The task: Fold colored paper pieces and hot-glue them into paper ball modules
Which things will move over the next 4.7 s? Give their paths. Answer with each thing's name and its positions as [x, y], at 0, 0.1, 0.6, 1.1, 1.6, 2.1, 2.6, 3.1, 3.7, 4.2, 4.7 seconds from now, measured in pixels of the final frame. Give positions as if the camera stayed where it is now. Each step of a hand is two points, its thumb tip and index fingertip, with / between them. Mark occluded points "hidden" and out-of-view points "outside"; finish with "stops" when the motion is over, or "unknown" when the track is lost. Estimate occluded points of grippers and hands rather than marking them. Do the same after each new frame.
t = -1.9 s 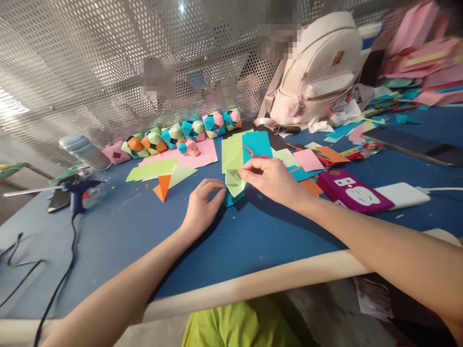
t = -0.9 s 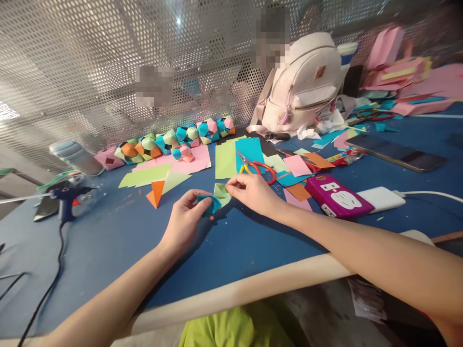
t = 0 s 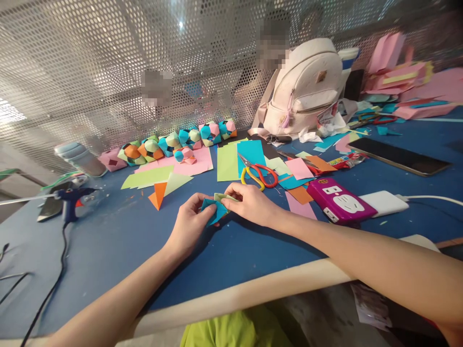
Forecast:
left hand: [219, 205]/[215, 206] [220, 206]/[217, 207] [220, 202]/[215, 205] [218, 203]/[214, 206] [215, 201]/[209, 198] [216, 206]/[215, 205] [215, 209]/[214, 207] [220, 211]/[218, 211] [216, 206]/[213, 204] [217, 207]/[216, 206] [217, 209]/[214, 209]
right hand: [222, 200]/[227, 203] [222, 200]/[226, 204] [229, 193]/[231, 198] [225, 195]/[229, 201] [220, 195]/[221, 206] [222, 204]/[221, 206] [224, 206]/[219, 204] [225, 203]/[217, 201] [224, 206]/[215, 195] [223, 204]/[227, 211] [223, 206]/[225, 211]

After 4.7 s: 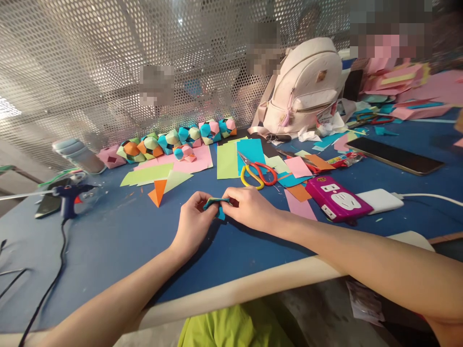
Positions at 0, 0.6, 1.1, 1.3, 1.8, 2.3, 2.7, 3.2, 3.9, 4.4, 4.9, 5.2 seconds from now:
light green folded paper piece: [216, 201] [215, 197] [215, 199] [216, 199] [217, 208] [218, 202] [217, 213] [216, 214] [221, 218] [219, 210] [224, 209] [224, 210]
left hand: [217, 206]/[214, 206] [217, 202]/[217, 202] [218, 206]/[216, 208] [219, 205]/[215, 209] [215, 200]/[222, 196] [221, 205]/[220, 202] [218, 205]/[215, 208] [222, 202]/[215, 204] [224, 202]/[222, 207] [216, 197]/[215, 199] [219, 203]/[218, 205] [219, 205]/[218, 205]
right hand: [223, 203]/[225, 208] [225, 197]/[228, 203] [224, 200]/[225, 202] [223, 201]/[224, 204] [229, 197]/[229, 200] [228, 200]/[227, 206] [224, 197]/[225, 202] [224, 199]/[223, 203] [222, 196]/[224, 201] [225, 201]/[230, 207] stops

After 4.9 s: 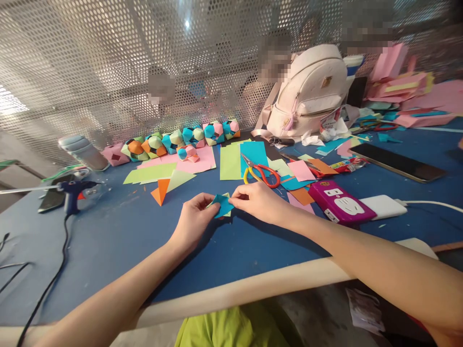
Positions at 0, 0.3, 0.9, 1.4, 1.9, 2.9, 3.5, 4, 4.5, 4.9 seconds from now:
light green folded paper piece: [226, 209] [227, 211] [222, 211] [220, 214] [215, 195] [221, 195] [227, 210] [228, 208] [228, 209] [226, 212]
right hand: [230, 200]/[235, 207] [231, 200]/[236, 206] [224, 200]/[231, 207] [223, 203]/[224, 204] [222, 199]/[225, 204] [224, 199]/[226, 203] [223, 201]/[227, 205] [222, 202]/[223, 204] [221, 202]/[222, 203] [222, 203]/[223, 207]

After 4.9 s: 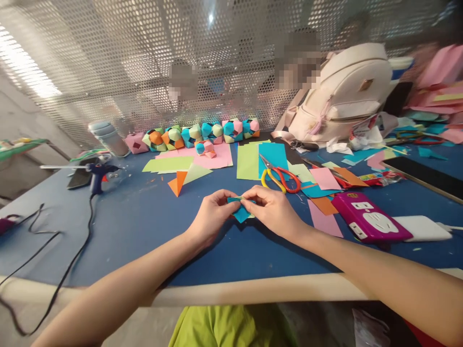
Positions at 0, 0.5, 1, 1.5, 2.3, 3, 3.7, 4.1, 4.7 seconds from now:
light green folded paper piece: [245, 210] [210, 251] [110, 255] [100, 261] [145, 224] [171, 209] [182, 210] [183, 212] [181, 213]
blue folded paper piece: [240, 211] [200, 242] [94, 264] [88, 272] [136, 224] [165, 208] [177, 209] [177, 212] [175, 212]
purple hot glue gun: [98, 173] [98, 173] [90, 173] [110, 180] [174, 203] [187, 206] [198, 207] stops
left hand: [244, 202]/[240, 202] [194, 229]/[194, 229] [81, 261]/[83, 259] [73, 272]/[72, 272] [132, 216]/[133, 214] [168, 203]/[165, 201] [177, 205]/[174, 204] [178, 208]/[175, 206] [175, 208]/[172, 206]
right hand: [242, 201]/[242, 205] [201, 188]/[199, 187] [82, 186]/[102, 178] unknown

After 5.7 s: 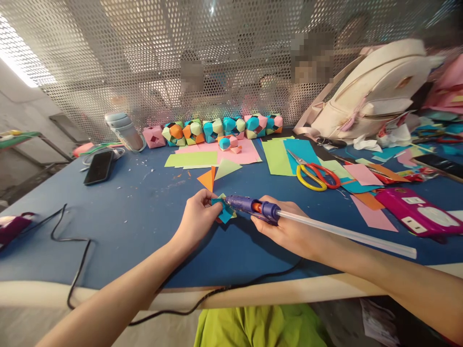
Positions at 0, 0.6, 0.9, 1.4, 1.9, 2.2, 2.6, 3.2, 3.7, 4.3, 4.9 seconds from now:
blue folded paper piece: [224, 211] [223, 210] [223, 212] [222, 212] [222, 213] [222, 213] [217, 204] [218, 204] [221, 209] [221, 211] [219, 206]
purple hot glue gun: [256, 207] [257, 207] [256, 208] [258, 210] [256, 208] [258, 208] [264, 191] [259, 188] [257, 206] [254, 209] [265, 190]
right hand: [254, 217]/[262, 220] [255, 216]/[262, 221] [255, 218]/[264, 221] [257, 217]/[263, 221] [258, 218]/[264, 221] [256, 218]/[264, 221] [259, 203]/[260, 211] [256, 198]/[250, 199] [252, 215]/[259, 220] [253, 218]/[264, 223] [257, 200]/[256, 206]

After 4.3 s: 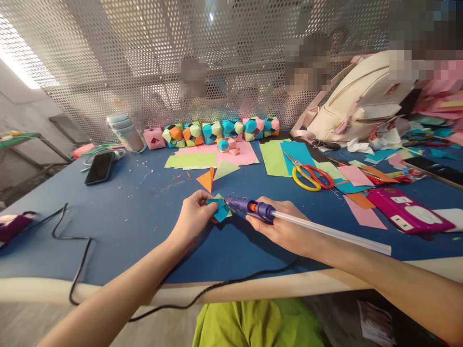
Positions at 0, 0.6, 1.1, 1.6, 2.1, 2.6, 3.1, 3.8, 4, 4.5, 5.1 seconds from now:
light green folded paper piece: [227, 210] [225, 209] [228, 209] [241, 213] [242, 216] [242, 218] [241, 216] [240, 225] [240, 233] [242, 208] [241, 217]
blue folded paper piece: [219, 209] [217, 205] [220, 206] [236, 220] [241, 226] [241, 227] [239, 230] [244, 231] [244, 225] [240, 219] [234, 216]
purple hot glue gun: [251, 207] [262, 190] [255, 190] [256, 186] stops
left hand: [219, 205]/[216, 204] [219, 202]/[212, 202] [223, 199]/[214, 201] [238, 209]/[228, 210] [238, 211]/[234, 216] [242, 211]/[236, 217] [237, 211]/[231, 216] [240, 219]/[238, 223] [237, 217]/[235, 224] [242, 219]/[233, 218] [236, 209]/[231, 211]
right hand: [250, 216]/[260, 220] [254, 199]/[252, 204] [266, 209]/[287, 217] [243, 212]/[244, 210] [247, 214]/[250, 216] [251, 215]/[244, 222] [245, 218]/[239, 215] [249, 214]/[247, 224] [245, 219]/[241, 217] [251, 212]/[253, 221] [249, 213]/[255, 220]

